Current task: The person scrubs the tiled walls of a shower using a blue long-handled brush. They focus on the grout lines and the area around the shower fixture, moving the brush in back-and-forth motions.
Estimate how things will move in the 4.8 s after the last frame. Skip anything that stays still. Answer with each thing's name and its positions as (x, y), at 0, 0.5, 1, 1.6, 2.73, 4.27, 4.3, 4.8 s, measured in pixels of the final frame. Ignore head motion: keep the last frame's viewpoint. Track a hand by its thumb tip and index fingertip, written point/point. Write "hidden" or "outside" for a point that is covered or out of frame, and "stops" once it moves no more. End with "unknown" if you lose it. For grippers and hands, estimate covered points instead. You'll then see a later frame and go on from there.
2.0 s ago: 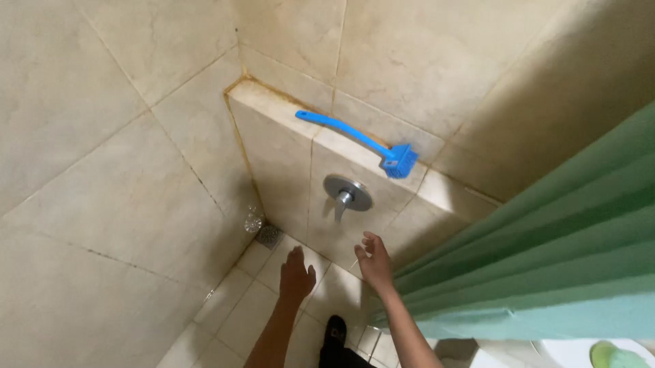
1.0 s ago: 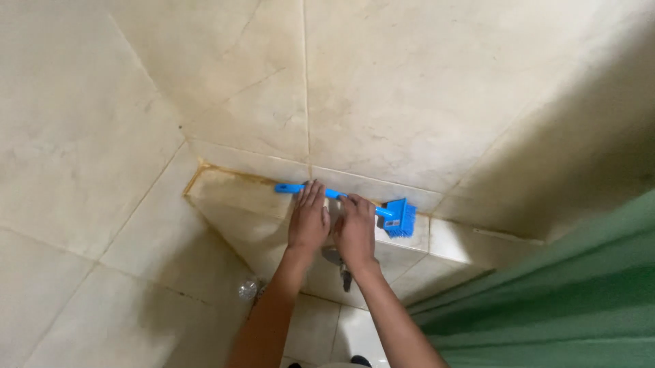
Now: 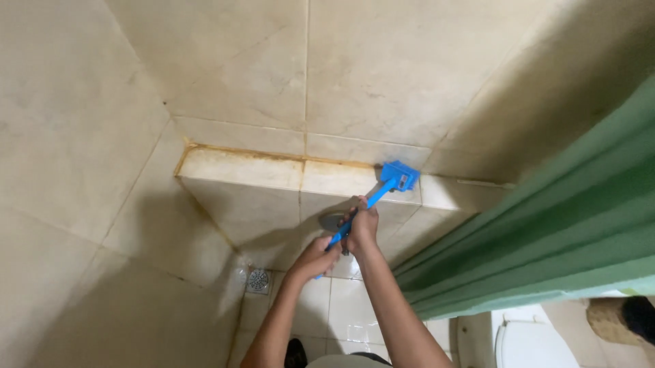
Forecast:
blue long-handled scrub brush: (374, 199) (348, 214) (320, 255) (253, 289) outside outside outside outside
left hand: (340, 246)/(337, 250) (354, 280)/(358, 295) (329, 309)/(341, 328) (268, 359)/(280, 365) outside unknown
right hand: (362, 195)/(355, 197) (347, 223)/(343, 234) (319, 267)/(318, 269) (244, 312)/(246, 327) outside outside outside outside

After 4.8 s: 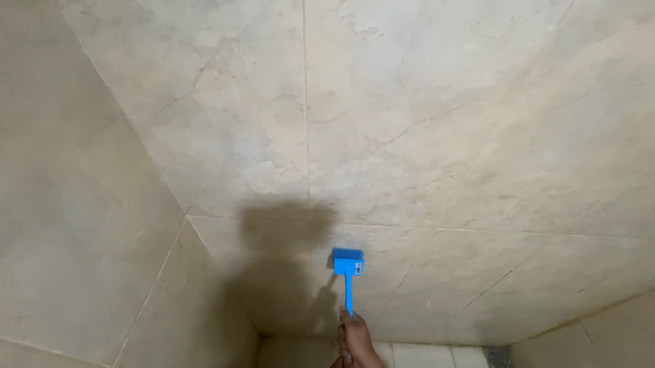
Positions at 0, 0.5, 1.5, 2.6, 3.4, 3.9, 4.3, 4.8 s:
blue long-handled scrub brush: (349, 296) (344, 291) (337, 284) (327, 275) (340, 285) (353, 281) (365, 277) (373, 280)
right hand: (343, 307)/(342, 324) (338, 301)/(337, 318) (332, 291)/(331, 306) (319, 288)/(318, 300) (336, 293)/(335, 305) (348, 290)/(348, 304) (361, 289)/(361, 303) (368, 292)/(367, 305)

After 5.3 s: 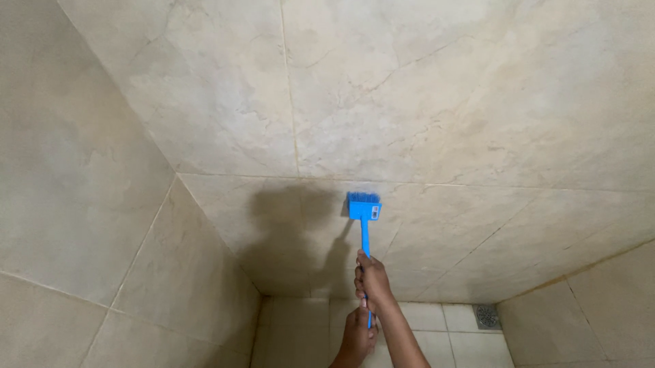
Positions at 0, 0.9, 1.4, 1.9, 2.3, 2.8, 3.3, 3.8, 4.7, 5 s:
blue long-handled scrub brush: (365, 243) (376, 242) (382, 249) (390, 247) (396, 245) (405, 246) (403, 251) (410, 254) (425, 243) (423, 248)
left hand: (363, 302)/(371, 321) (374, 299)/(382, 322) (381, 303)/(389, 327) (387, 306)/(394, 328) (393, 306)/(402, 328) (402, 307)/(412, 322) (402, 306)/(414, 322) (410, 311)/(418, 328) (419, 302)/(428, 319) (420, 305)/(428, 323)
right hand: (362, 252)/(360, 265) (373, 250)/(371, 263) (379, 254)/(378, 268) (386, 255)/(384, 269) (394, 256)/(394, 271) (401, 255)/(403, 270) (401, 258)/(403, 273) (406, 261)/(410, 275) (418, 252)/(421, 268) (418, 256)/(421, 272)

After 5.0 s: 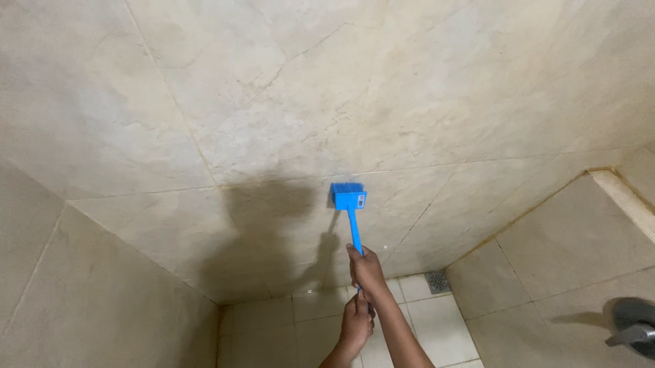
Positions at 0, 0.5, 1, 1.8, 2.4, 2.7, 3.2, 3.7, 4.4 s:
blue long-handled scrub brush: (355, 235) (357, 242) (359, 245) (362, 247) (345, 247) (334, 249) (329, 248) (319, 250) (309, 254)
left hand: (361, 290)/(371, 306) (360, 294)/(368, 311) (360, 299)/(368, 316) (361, 300)/(369, 319) (346, 300)/(355, 318) (339, 300)/(349, 317) (334, 302)/(347, 316) (325, 302)/(340, 317) (320, 308)/(329, 321)
right hand: (350, 244)/(355, 259) (351, 249)/(354, 262) (353, 254)/(353, 264) (355, 259)/(351, 265) (339, 257)/(337, 268) (330, 258)/(330, 269) (323, 258)/(324, 272) (313, 260)/(314, 274) (303, 264)/(306, 278)

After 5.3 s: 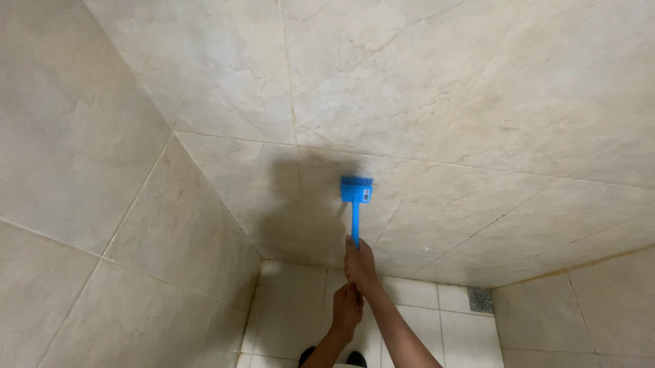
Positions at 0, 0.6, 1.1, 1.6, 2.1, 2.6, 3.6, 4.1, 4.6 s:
blue long-handled scrub brush: (355, 228) (349, 225) (350, 227) (334, 224) (317, 212) (305, 206) (277, 208) (253, 200) (258, 197)
left hand: (354, 281)/(361, 297) (348, 279)/(355, 295) (349, 281)/(358, 294) (332, 275)/(339, 291) (311, 264)/(319, 275) (299, 259)/(307, 275) (275, 258)/(284, 273) (245, 251)/(253, 268) (255, 251)/(263, 266)
right hand: (348, 237)/(349, 251) (342, 235)/(343, 249) (342, 236)/(344, 249) (324, 233)/(325, 244) (305, 220)/(306, 233) (294, 216)/(295, 230) (266, 217)/(269, 230) (243, 209)/(243, 221) (245, 207)/(245, 219)

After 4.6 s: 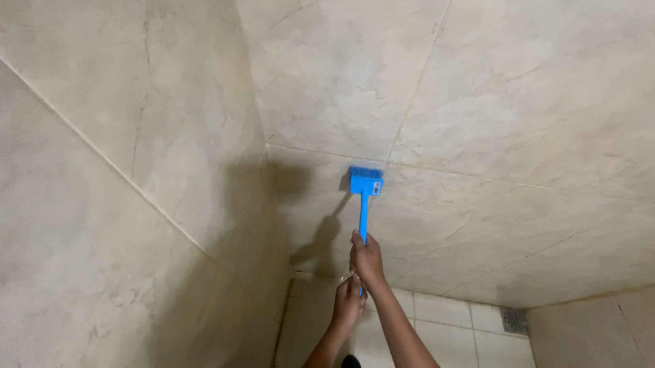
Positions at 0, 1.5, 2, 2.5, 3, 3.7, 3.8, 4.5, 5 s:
blue long-handled scrub brush: (363, 222) (327, 223) (324, 212) (313, 207) (292, 200) (284, 199) (289, 201) (306, 216) (322, 221)
left hand: (357, 277)/(364, 292) (326, 279)/(330, 292) (325, 271)/(328, 282) (317, 265)/(323, 276) (305, 260)/(309, 269) (296, 254)/(300, 261) (298, 256)/(303, 264) (314, 269)/(317, 279) (324, 274)/(326, 286)
right hand: (357, 232)/(354, 244) (317, 231)/(315, 245) (315, 223)/(313, 235) (304, 219)/(303, 229) (285, 214)/(287, 223) (277, 209)/(275, 218) (281, 212)/(279, 220) (299, 224)/(298, 235) (316, 228)/(314, 239)

